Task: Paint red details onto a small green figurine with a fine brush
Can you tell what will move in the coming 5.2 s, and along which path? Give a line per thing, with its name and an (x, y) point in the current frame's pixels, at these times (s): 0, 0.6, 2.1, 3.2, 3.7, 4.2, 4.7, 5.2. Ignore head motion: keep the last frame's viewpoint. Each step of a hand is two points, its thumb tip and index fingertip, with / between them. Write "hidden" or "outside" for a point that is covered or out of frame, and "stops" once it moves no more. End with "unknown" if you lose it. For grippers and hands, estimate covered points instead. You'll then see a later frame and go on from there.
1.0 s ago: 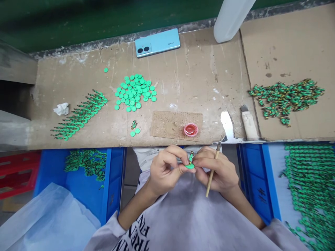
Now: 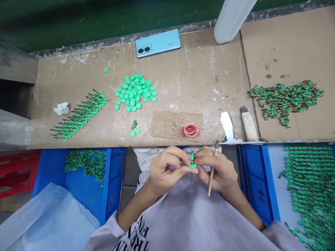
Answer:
left hand: (199, 172)/(180, 172) (203, 173)/(185, 173) (199, 166)/(178, 169) (203, 178)/(176, 168) (201, 173)/(180, 174) (195, 166)/(175, 181) (207, 178)/(178, 170) (205, 177)/(176, 173)
right hand: (193, 164)/(192, 166) (196, 166)/(195, 167) (191, 161)/(191, 163) (194, 167)/(194, 169) (194, 166)/(193, 169) (193, 166)/(190, 168) (197, 173)/(196, 169) (196, 172)/(195, 170)

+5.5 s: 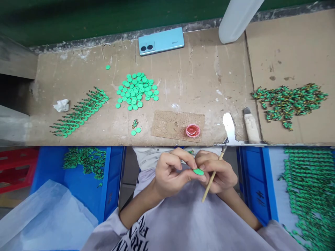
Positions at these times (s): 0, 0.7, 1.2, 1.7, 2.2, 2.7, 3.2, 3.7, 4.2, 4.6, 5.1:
fine wooden paintbrush: (214, 172) (211, 181) (180, 164) (183, 171) (189, 93) (230, 125) (220, 139) (225, 142) (223, 141) (228, 142) (234, 148)
round green figurine base: (198, 172) (165, 158) hidden hidden hidden hidden (145, 134) (146, 134) (145, 132) stops
left hand: (210, 181)/(179, 173) (170, 158)/(164, 157) (153, 147)/(154, 149) (133, 141)/(134, 142) (146, 141)/(148, 142) (142, 141)/(145, 142) (145, 138)/(146, 140) (149, 138)/(149, 132) (137, 130)/(135, 125) (135, 127)/(137, 120) (133, 129)/(135, 127)
right hand: (198, 175)/(197, 173) (194, 180)/(199, 181) (176, 161)/(173, 165) (180, 173)/(175, 172) (179, 97)/(174, 99) (211, 122)/(204, 119) (205, 133)/(202, 131) (208, 134)/(205, 132) (206, 136)/(203, 135) (213, 137)/(208, 132) (224, 141)/(214, 133)

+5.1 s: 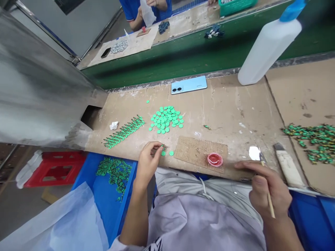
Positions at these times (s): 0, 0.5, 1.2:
fine wooden paintbrush: (267, 187) (259, 199) (286, 181)
small green figurine: (163, 146) (207, 177) hidden
left hand: (161, 148)/(163, 146) (207, 177)/(204, 180) (165, 153)/(166, 160)
right hand: (253, 176)/(241, 165) (239, 184)/(232, 170) (266, 167)/(249, 162)

